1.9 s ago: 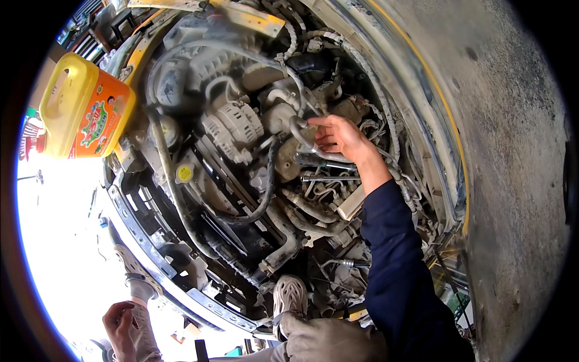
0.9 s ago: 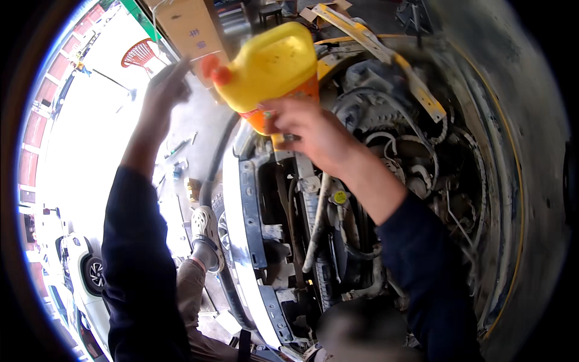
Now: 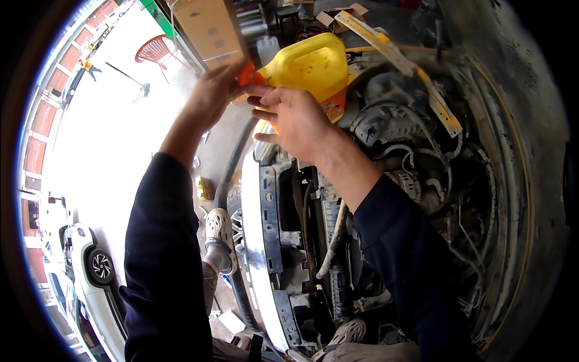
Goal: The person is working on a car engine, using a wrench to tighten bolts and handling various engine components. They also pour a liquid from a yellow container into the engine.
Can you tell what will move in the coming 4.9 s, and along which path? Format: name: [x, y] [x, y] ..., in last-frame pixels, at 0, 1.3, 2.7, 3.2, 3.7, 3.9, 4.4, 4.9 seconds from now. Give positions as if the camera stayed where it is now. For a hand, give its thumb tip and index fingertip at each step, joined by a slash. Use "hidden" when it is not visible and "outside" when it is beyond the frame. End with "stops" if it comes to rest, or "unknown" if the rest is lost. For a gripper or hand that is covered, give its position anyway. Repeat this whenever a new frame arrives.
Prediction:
grey AC hose with metal pipe ends: [463, 258] [463, 258] [477, 266] [478, 269] [465, 264] [466, 266] stops
left hand: [240, 59]/[251, 67] [184, 157]/[191, 167] [367, 289]/[367, 287] [445, 218]/[437, 225] [443, 226]/[438, 232] [444, 228]/[439, 234] stops
right hand: [267, 96]/[245, 94] [451, 270]/[454, 259] [454, 230]/[450, 218] [450, 226]/[446, 216] [449, 231]/[442, 219] [448, 234]/[440, 220] [445, 238]/[437, 221] [439, 233]/[431, 222]

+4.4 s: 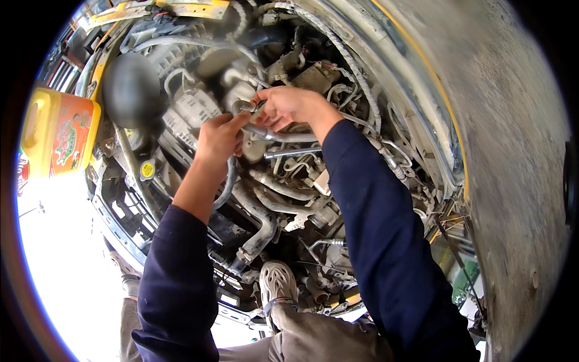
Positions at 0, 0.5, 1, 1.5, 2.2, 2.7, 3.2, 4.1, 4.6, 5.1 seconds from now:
grey AC hose with metal pipe ends: [306, 138] [300, 139] [352, 136] [344, 138] [338, 137] [342, 139] stops
left hand: [244, 114]/[245, 126] [241, 116]/[241, 128] [238, 119]/[240, 130] [243, 121]/[241, 139] [249, 126]/[242, 143] [243, 127]/[241, 143] [243, 126]/[240, 141] [240, 131]/[238, 145] stops
right hand: [269, 119]/[248, 110] [258, 120]/[242, 116] [292, 153]/[281, 127] [211, 156]/[251, 124] [214, 148]/[254, 121] [242, 131]/[251, 116] [238, 133]/[252, 116] [241, 143]/[245, 129] [216, 159]/[247, 130] [218, 166]/[243, 130]

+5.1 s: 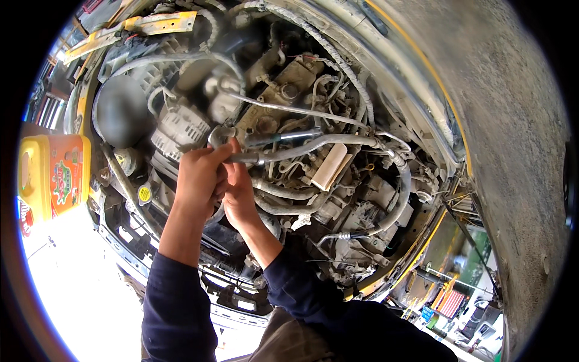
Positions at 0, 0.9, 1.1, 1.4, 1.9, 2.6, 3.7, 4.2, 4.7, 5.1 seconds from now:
grey AC hose with metal pipe ends: [335, 138] [306, 125] [298, 126] [298, 126] [298, 126] [298, 126] [322, 126] [319, 126] [322, 126] [318, 130]
left hand: [227, 145]/[227, 161] [224, 126]/[223, 139] [111, 197]/[114, 197] unknown
right hand: [211, 182]/[233, 139] [232, 201]/[228, 185] [106, 211]/[101, 203] [32, 232]/[34, 233] unknown

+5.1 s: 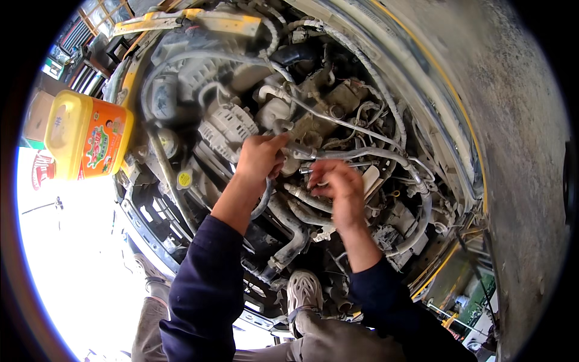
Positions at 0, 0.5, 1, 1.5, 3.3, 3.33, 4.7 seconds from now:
grey AC hose with metal pipe ends: [366, 151] [374, 154] [374, 155] [376, 158] [370, 151] [369, 149] [361, 140]
left hand: [286, 134]/[287, 149] [287, 140]/[287, 157] [285, 141]/[283, 160] [286, 143]/[281, 164] [283, 134]/[287, 147] [281, 133]/[286, 145] [304, 233]/[305, 230]
right hand: [322, 173]/[310, 160] [284, 174]/[284, 138] [292, 164]/[287, 139] [278, 164]/[288, 129] [266, 194]/[266, 169] [268, 199]/[264, 177] [305, 234]/[306, 235]

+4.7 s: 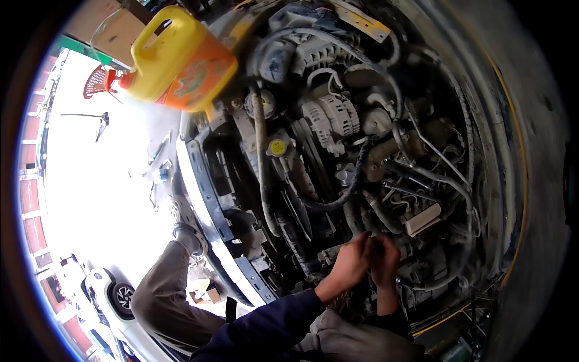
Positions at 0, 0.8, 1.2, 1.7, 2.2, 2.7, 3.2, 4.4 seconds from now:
crumpled white rag: hidden [452, 223] [511, 218] [450, 235] [368, 245] [355, 257] [426, 213] [424, 211]
left hand: [370, 241]/[369, 239] [380, 249]/[375, 240] [396, 226]/[389, 230] [287, 302]/[283, 297] [341, 238]/[356, 217] [351, 259]/[355, 261] [331, 257]/[333, 258] [305, 239]/[302, 239]
right hand: [369, 242]/[368, 243] [456, 217]/[458, 209] [516, 215]/[517, 207] [459, 224]/[458, 225] [375, 245]/[377, 238] [354, 273]/[355, 261] [423, 215]/[425, 223] [337, 337]/[356, 335]

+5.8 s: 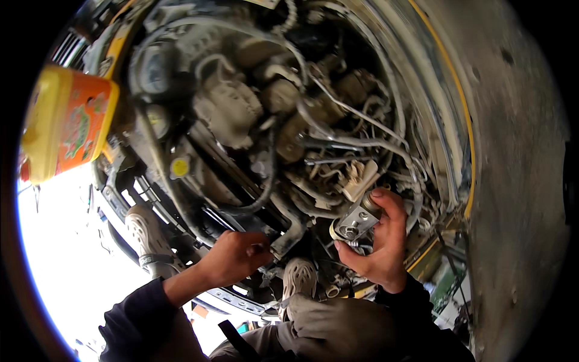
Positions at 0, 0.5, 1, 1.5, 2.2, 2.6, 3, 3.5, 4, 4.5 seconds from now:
crumpled white rag: [354, 176] [354, 176] [354, 176] [354, 176] [363, 173] [304, 212] [255, 230] [231, 238] [262, 245] [273, 206]
silver expansion valve block: [356, 222] [271, 227] [248, 215] [150, 191] [247, 231] [248, 231] [246, 244] [248, 224] [240, 234] [251, 238]
left hand: [269, 259]/[266, 249] [271, 272]/[256, 176] [251, 253]/[241, 178] [166, 226]/[156, 163] [250, 261]/[245, 204] [252, 264]/[249, 199] [245, 271]/[248, 207] [251, 256]/[245, 195] [249, 269]/[238, 197] [250, 270]/[246, 201]
right hand: [343, 244]/[373, 195] [276, 272]/[272, 180] [278, 224]/[280, 152] [283, 212]/[277, 199] [357, 178]/[366, 169] [314, 216]/[313, 197] [280, 223]/[268, 216] [262, 244]/[255, 235] [274, 251]/[269, 241] [285, 214]/[280, 204]

